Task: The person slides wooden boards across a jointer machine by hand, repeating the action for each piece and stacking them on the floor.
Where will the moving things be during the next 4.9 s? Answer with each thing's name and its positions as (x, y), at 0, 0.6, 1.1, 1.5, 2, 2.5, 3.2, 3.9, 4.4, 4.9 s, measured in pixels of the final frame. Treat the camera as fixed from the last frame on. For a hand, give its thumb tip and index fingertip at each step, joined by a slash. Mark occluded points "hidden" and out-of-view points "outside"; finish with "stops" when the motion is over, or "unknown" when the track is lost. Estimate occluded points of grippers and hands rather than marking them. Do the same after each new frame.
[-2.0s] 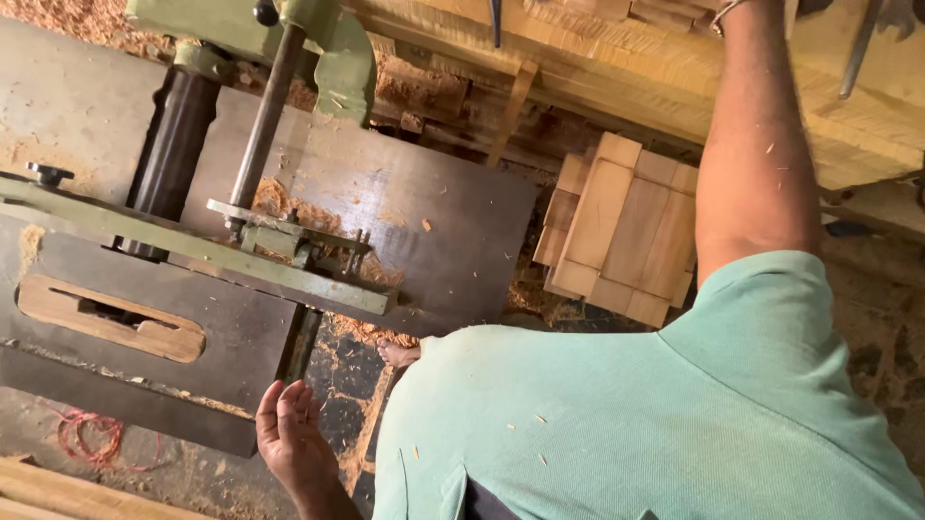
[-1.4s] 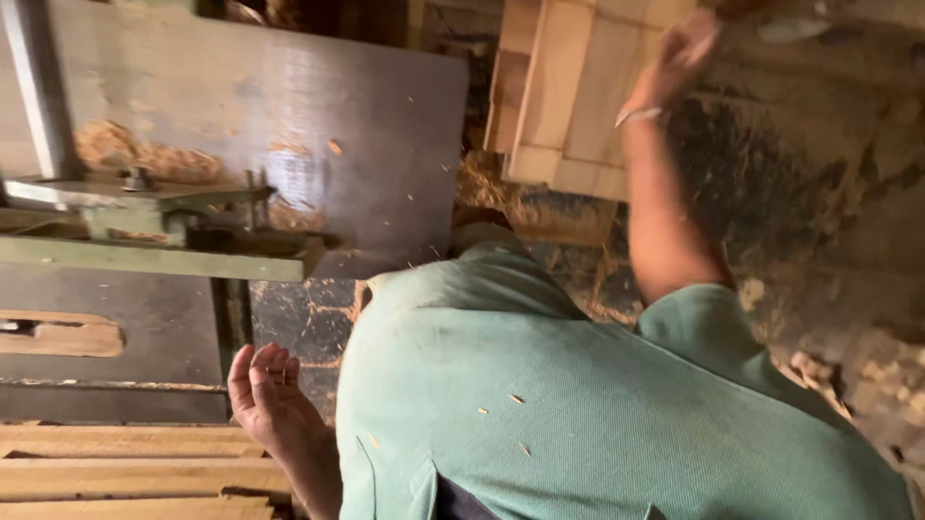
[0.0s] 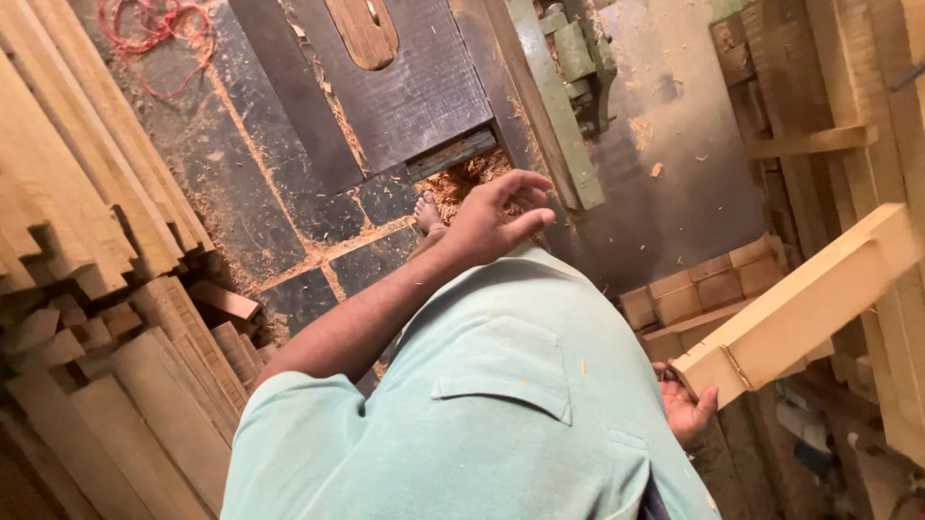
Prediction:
light wooden board with notched ends: (799, 306) (413, 144) (347, 50) (360, 61) (360, 59) (371, 31) (375, 27) (375, 19) (370, 15) (356, 36)
left hand: (550, 220)/(546, 187) (410, 158)/(408, 142) (357, 102)/(337, 81) (378, 130)/(361, 70) (389, 135)/(370, 57) (390, 107)/(370, 32) (392, 100)/(369, 24) (388, 94)/(366, 15) (389, 90)/(360, 9) (387, 108)/(349, 32)
right hand: (720, 389)/(686, 363) (554, 235)/(571, 188) (474, 153)/(486, 110) (441, 138)/(443, 104) (375, 86)/(387, 49) (381, 68)/(391, 29) (380, 61)/(390, 22) (373, 47)/(385, 7) (370, 40)/outside (361, 59)/(363, 26)

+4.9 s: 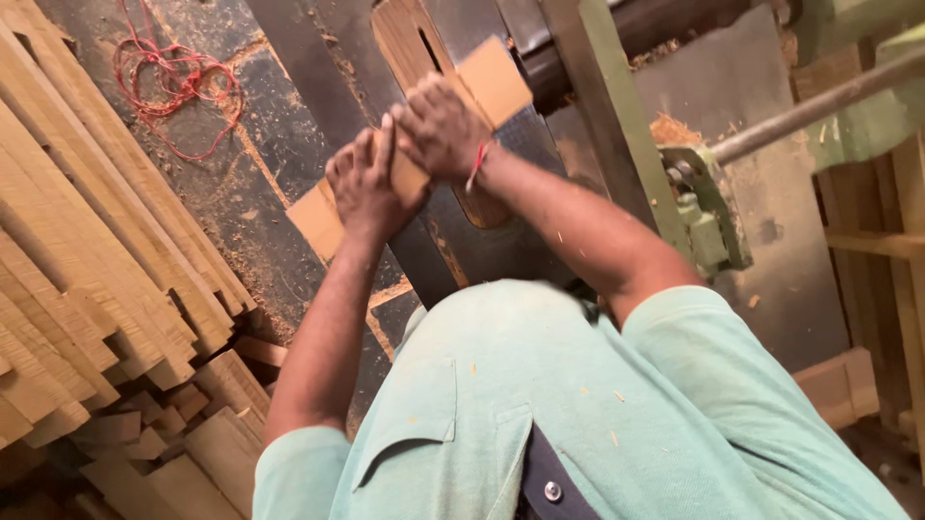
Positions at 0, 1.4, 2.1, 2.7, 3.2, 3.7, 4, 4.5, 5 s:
light wooden board with notched ends: (409, 150) (461, 159) (456, 138) (448, 126) (440, 117) (402, 200) (460, 225) (429, 192) (410, 136)
left hand: (430, 184)/(385, 119) (466, 199)/(439, 130) (458, 178)/(431, 105) (457, 166)/(428, 91) (449, 155)/(412, 81) (429, 231)/(376, 169) (475, 262)/(448, 194) (449, 228)/(417, 156) (434, 181)/(392, 98)
right hand: (399, 140)/(397, 105) (447, 148)/(446, 123) (441, 123)/(440, 99) (435, 110)/(437, 84) (426, 99)/(427, 74) (390, 186)/(385, 163) (459, 212)/(453, 189) (427, 173)/(421, 150) (404, 115)/(398, 93)

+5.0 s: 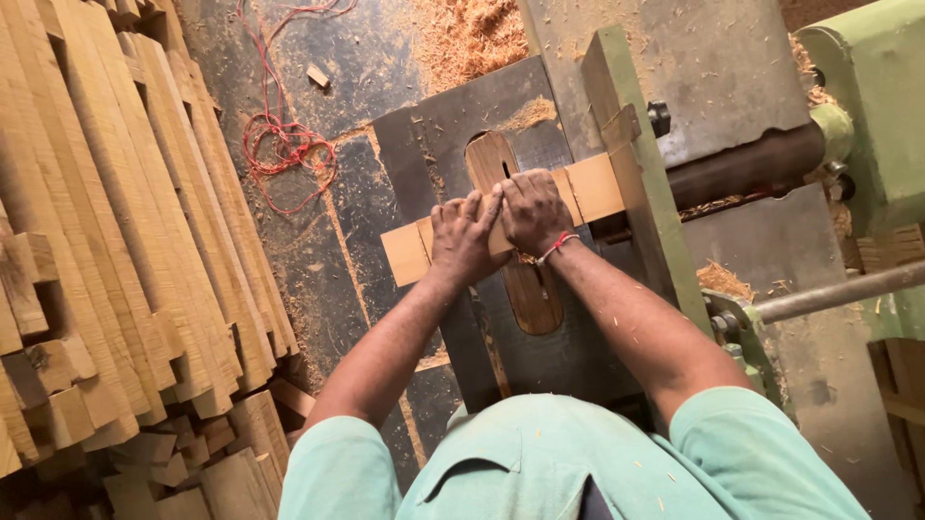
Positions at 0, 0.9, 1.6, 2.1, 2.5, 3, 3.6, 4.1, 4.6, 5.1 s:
light wooden board with notched ends: (503, 218) (481, 305) (505, 271) (507, 240) (508, 228) (511, 223) (513, 214) (524, 266) (553, 258) (555, 245)
left hand: (510, 257)/(499, 188) (520, 360)/(490, 325) (502, 307)/(508, 253) (502, 277)/(510, 224) (501, 267)/(510, 212) (505, 259)/(509, 205) (511, 252)/(508, 198) (515, 302)/(516, 249) (545, 294)/(549, 242) (544, 279)/(549, 229)
right hand: (504, 202)/(503, 185) (464, 315)/(456, 279) (510, 269)/(517, 238) (511, 239)/(517, 209) (509, 229)/(516, 196) (508, 220)/(516, 188) (507, 211)/(514, 182) (520, 258)/(526, 234) (547, 247)/(550, 229) (548, 228)/(553, 212)

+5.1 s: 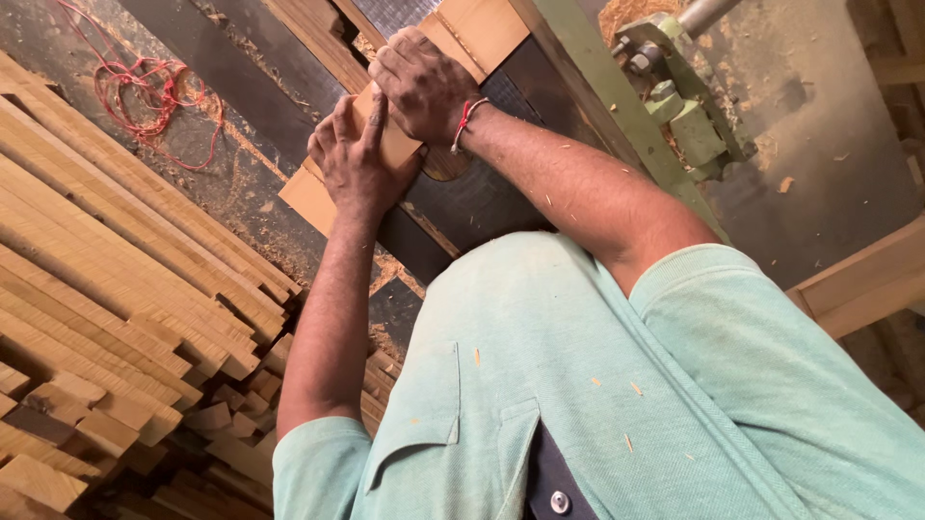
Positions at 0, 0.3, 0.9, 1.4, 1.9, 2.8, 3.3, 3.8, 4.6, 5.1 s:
light wooden board with notched ends: (405, 108) (399, 99) (386, 81) (370, 68) (341, 92) (354, 120) (323, 93) (384, 250) outside hidden
left hand: (420, 156)/(382, 93) (413, 147)/(375, 81) (404, 131)/(361, 60) (395, 117)/(350, 42) (380, 139)/(313, 78) (395, 162)/(342, 86) (369, 126)/(306, 51) (315, 302)/(294, 303) (314, 241)/(350, 224) (571, 302)/(575, 271)
right hand: (381, 93)/(376, 65) (376, 81)/(370, 51) (367, 64)/(356, 28) (351, 44)/(341, 10) (321, 78)/(303, 58) (355, 98)/(335, 64) (318, 55)/(304, 34) (373, 253)/(340, 237) (864, 387)/outside unknown

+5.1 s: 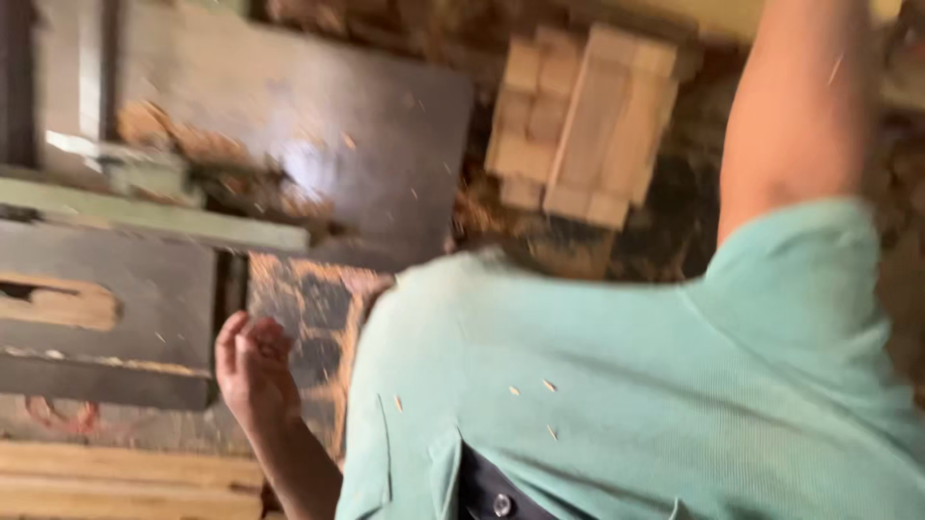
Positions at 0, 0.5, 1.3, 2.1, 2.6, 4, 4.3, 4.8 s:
pinkish wooden board with notched ends: (587, 123) (587, 123) (562, 73) (621, 75) outside (182, 429) (169, 405) (149, 411)
left hand: (247, 352)/(241, 330) (304, 354)/(299, 337) (317, 314)/(310, 299) (347, 347)/(334, 334) (319, 439)/(218, 415) (311, 364)/(237, 366) (286, 359)/(216, 354) (273, 359)/(204, 356)

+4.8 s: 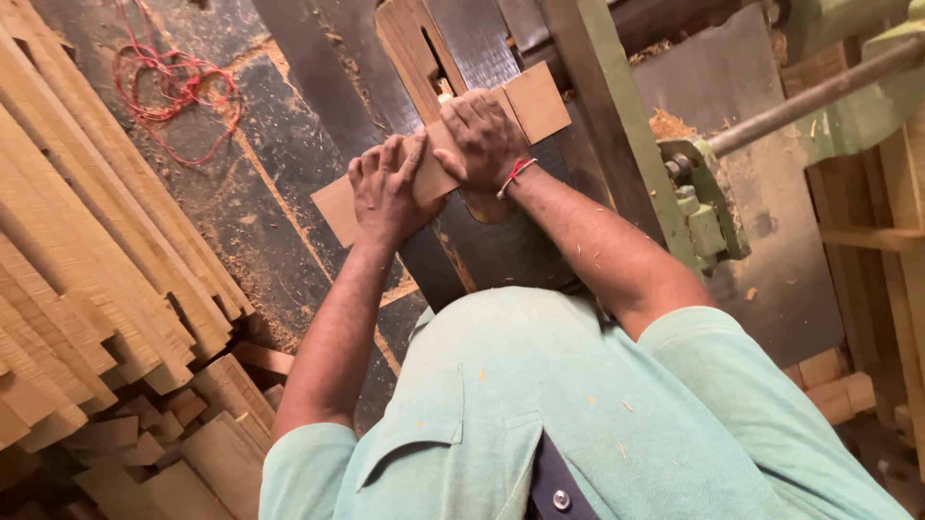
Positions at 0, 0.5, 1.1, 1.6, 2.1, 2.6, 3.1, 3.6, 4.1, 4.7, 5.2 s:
pinkish wooden board with notched ends: (441, 155) (438, 150) (438, 140) (431, 144) (491, 180) (498, 163) (497, 155) (495, 148) (488, 138) (460, 251) (476, 196)
left hand: (442, 201)/(422, 134) (440, 196)/(419, 128) (438, 184)/(413, 116) (444, 192)/(405, 127) (485, 219)/(470, 158) (492, 203)/(477, 140) (486, 197)/(476, 130) (486, 189)/(476, 120) (479, 179)/(463, 112) (470, 283)/(440, 227) (479, 231)/(467, 170)
right hand: (438, 156)/(446, 106) (436, 150)/(442, 103) (433, 140)/(440, 92) (421, 148)/(426, 97) (480, 182)/(493, 137) (480, 165)/(494, 119) (480, 154)/(495, 109) (480, 149)/(496, 100) (474, 140)/(487, 90) (456, 244)/(459, 205) (478, 192)/(484, 150)

